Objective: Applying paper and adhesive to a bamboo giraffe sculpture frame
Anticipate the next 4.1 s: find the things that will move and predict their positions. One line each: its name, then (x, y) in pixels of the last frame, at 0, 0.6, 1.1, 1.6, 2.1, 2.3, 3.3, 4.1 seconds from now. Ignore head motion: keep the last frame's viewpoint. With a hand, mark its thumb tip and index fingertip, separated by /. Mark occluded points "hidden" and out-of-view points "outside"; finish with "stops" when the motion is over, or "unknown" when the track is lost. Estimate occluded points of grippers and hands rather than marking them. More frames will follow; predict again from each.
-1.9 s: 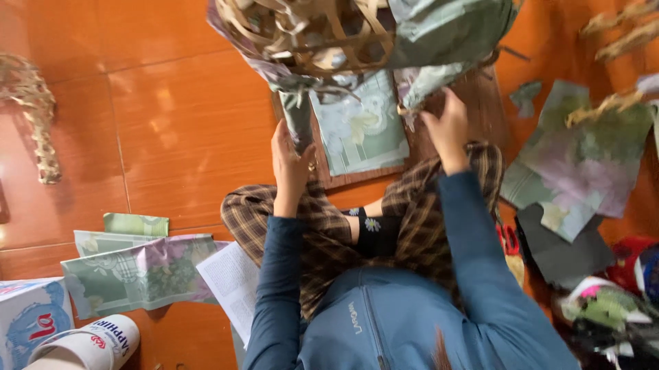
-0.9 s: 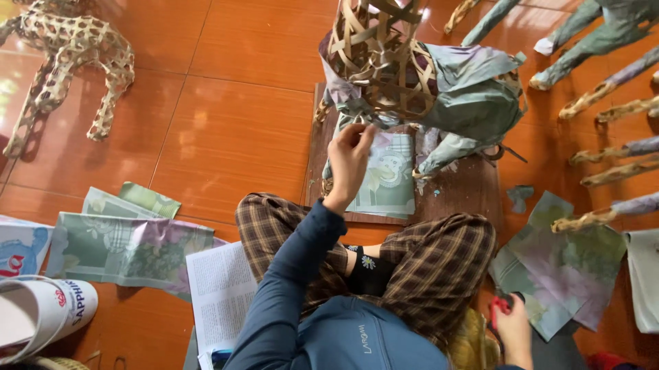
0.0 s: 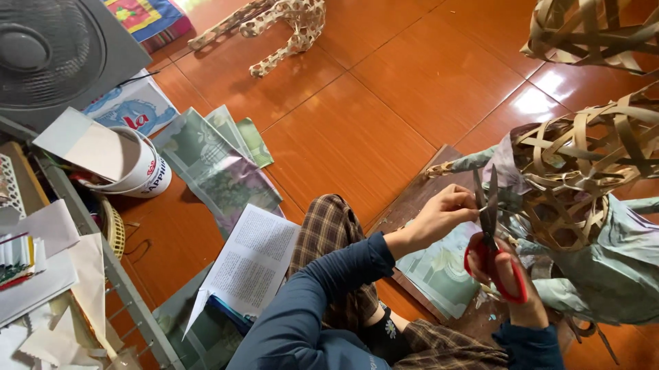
bamboo giraffe frame partly covered in paper: (587, 206) (587, 206) (587, 206) (587, 206) (612, 222) (624, 222) (602, 228) (602, 228)
red-handled scissors: (489, 238) outside outside stops
left hand: (475, 215)/(478, 216) (259, 199)/(257, 197) (214, 259)/(207, 257) (436, 216)/(444, 195) (495, 222)/(499, 190) (495, 220)/(499, 189) (403, 298)/(407, 288) (402, 286)/(406, 274)
right hand: (506, 256)/(468, 240) outside outside (499, 286)/(495, 281) (514, 224)/(496, 225) (538, 222)/(522, 226) outside outside

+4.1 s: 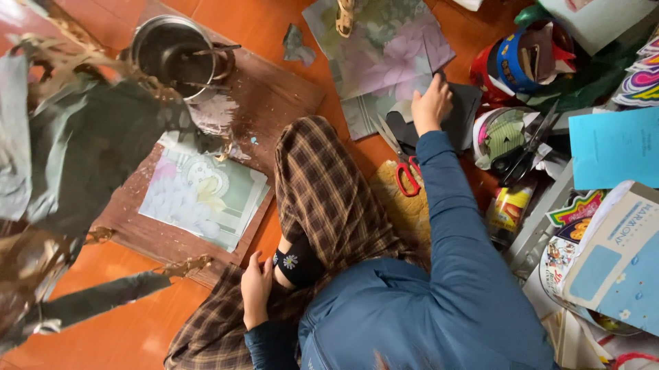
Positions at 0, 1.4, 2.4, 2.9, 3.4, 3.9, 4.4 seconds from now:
green floral paper sheet: (204, 197) (204, 197) (246, 221) (225, 221) (192, 252) (220, 265) (262, 232)
left hand: (271, 260)/(260, 253) (259, 253)/(260, 254) (245, 229)/(237, 224) (225, 232)/(228, 232) (208, 265)/(217, 270) (192, 269)/(208, 271) (263, 236)/(264, 235)
right hand: (417, 91)/(437, 72) (245, 215)/(230, 207) (257, 180)/(253, 174) (252, 180)/(255, 174) (265, 202)/(251, 190) (256, 209)/(248, 189) (283, 183)/(277, 170)

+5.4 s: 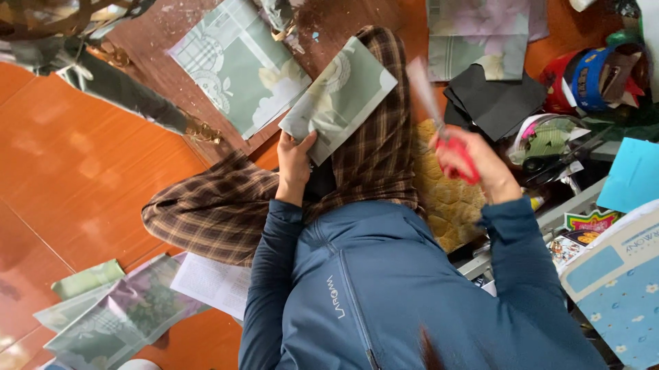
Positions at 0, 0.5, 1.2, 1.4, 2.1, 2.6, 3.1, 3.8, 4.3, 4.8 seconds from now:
red-handled scissors: (445, 139) (404, 174) (399, 173) (408, 154) (398, 189) (388, 183) (434, 133) hidden hidden (445, 192)
green floral paper sheet: (338, 100) (365, 119) (355, 153) (347, 149) (337, 176) (336, 173) (301, 150) (310, 150) (319, 143) (295, 125)
folded green floral paper piece: hidden hidden (404, 118) (431, 107) (492, 99) stops
small pale green paper square: hidden hidden hidden hidden hidden hidden hidden (391, 102) (426, 112) (456, 119)
left hand: (314, 129)/(295, 118) (342, 148)/(324, 130) (357, 164)/(337, 138) (350, 158)/(337, 141) (326, 174)/(325, 170) (329, 173)/(315, 168) (298, 154)/(289, 141) (282, 143)/(280, 138) (291, 143)/(296, 136) (280, 131)/(277, 124)
right hand: (434, 155)/(433, 137) (392, 180)/(393, 175) (384, 171)/(390, 173) (410, 148)/(402, 161) (418, 197)/(387, 201) (394, 181)/(383, 195) (408, 152)/(415, 151) (414, 109)/(417, 102) (385, 16)/outside outside

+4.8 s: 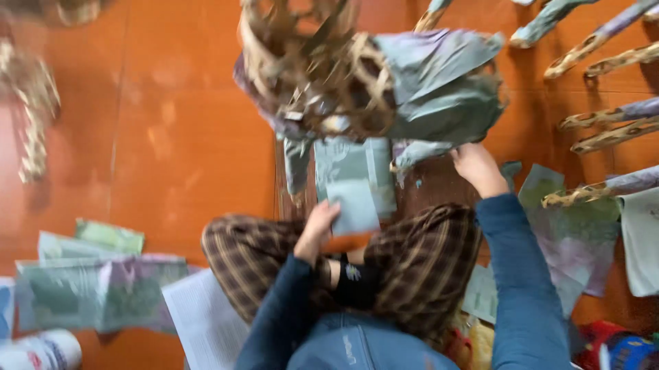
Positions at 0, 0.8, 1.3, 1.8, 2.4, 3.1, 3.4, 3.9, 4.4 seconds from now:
green floral paper sheet: (353, 206) (339, 177) (343, 175) (345, 176) (341, 176) (342, 172) (351, 181) (348, 205) (338, 179)
wooden glue stick: hidden (346, 192) (341, 206) (346, 179) (340, 185) (367, 169) (456, 182) hidden hidden
left hand: (340, 203)/(340, 196) (334, 186)/(331, 179) (326, 181)/(332, 180) (328, 181)/(331, 180) (325, 178)/(329, 178) (327, 179)/(330, 178) (331, 184)/(335, 180) (322, 201)/(325, 202) (306, 181)/(329, 180)
right hand: (458, 148)/(465, 145) (357, 219)/(356, 201) (358, 241)/(352, 217) (357, 212)/(353, 188) (361, 218)/(351, 193) (378, 202)/(380, 184) (447, 221)/(452, 209) (457, 169)/(466, 154) (368, 167)/(360, 171)

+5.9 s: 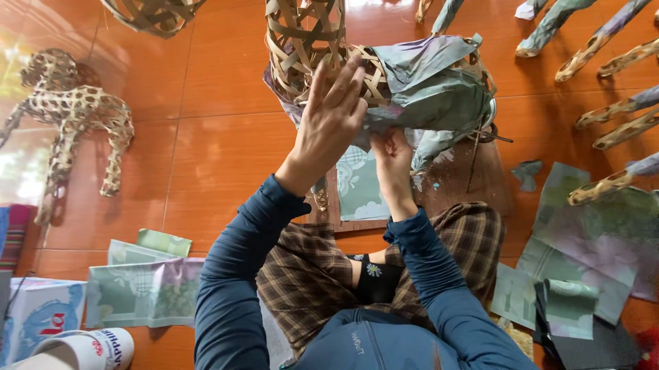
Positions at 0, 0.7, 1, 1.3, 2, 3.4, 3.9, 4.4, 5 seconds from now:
bamboo giraffe frame partly covered in paper: (386, 87) (381, 83) (384, 86) (380, 85) (380, 86) (373, 81) (400, 79) stops
green floral paper sheet: (379, 121) (367, 126) (371, 120) (368, 124) (366, 120) (335, 111) (348, 113) stops
left hand: (355, 101)/(353, 108) (347, 90)/(349, 106) (351, 98)/(351, 110) (349, 93)/(354, 100) (347, 89)/(350, 104) (334, 108)/(268, 66) (334, 188)/(315, 163) (332, 188)/(326, 174) (331, 201)/(332, 170)
right hand: (371, 138)/(375, 144) (354, 157)/(348, 149) (344, 143)/(332, 141) (346, 148)/(335, 139) (370, 153)/(364, 152) (343, 101)/(368, 64) (333, 149)/(323, 142) (299, 136)/(281, 122) (308, 135)/(330, 125)

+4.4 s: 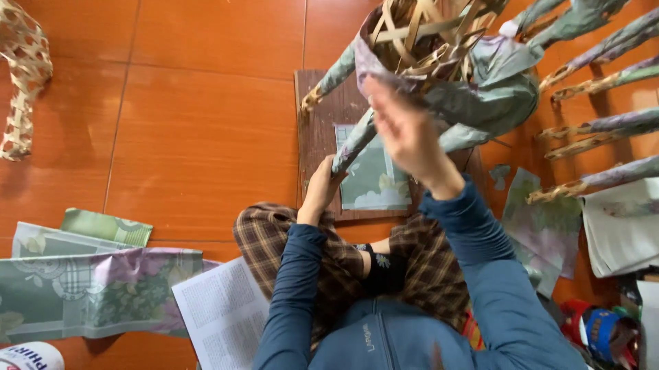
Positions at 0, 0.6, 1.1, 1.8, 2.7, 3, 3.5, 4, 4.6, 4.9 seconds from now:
bamboo giraffe frame partly covered in paper: (445, 70) (456, 72) (412, 40) (424, 64) (399, 57) (412, 51) (418, 50) (441, 71) (449, 81) (444, 83)
left hand: (348, 175)/(340, 160) (344, 189)/(347, 157) (347, 166)/(341, 140) (348, 164)/(341, 136) (347, 166)/(341, 143) (347, 165)/(344, 142) (341, 171)/(333, 147) (330, 169)/(333, 149) (324, 155)/(332, 141) (321, 159)/(326, 142)
right hand: (378, 118)/(366, 99) (365, 118)/(379, 110) (450, 131)/(454, 108) (419, 141)/(426, 123) (420, 136)/(434, 111) (417, 138)/(425, 117) (407, 156)/(402, 151) (379, 84)/(389, 91) (374, 83)/(384, 80) (368, 93)/(388, 93)

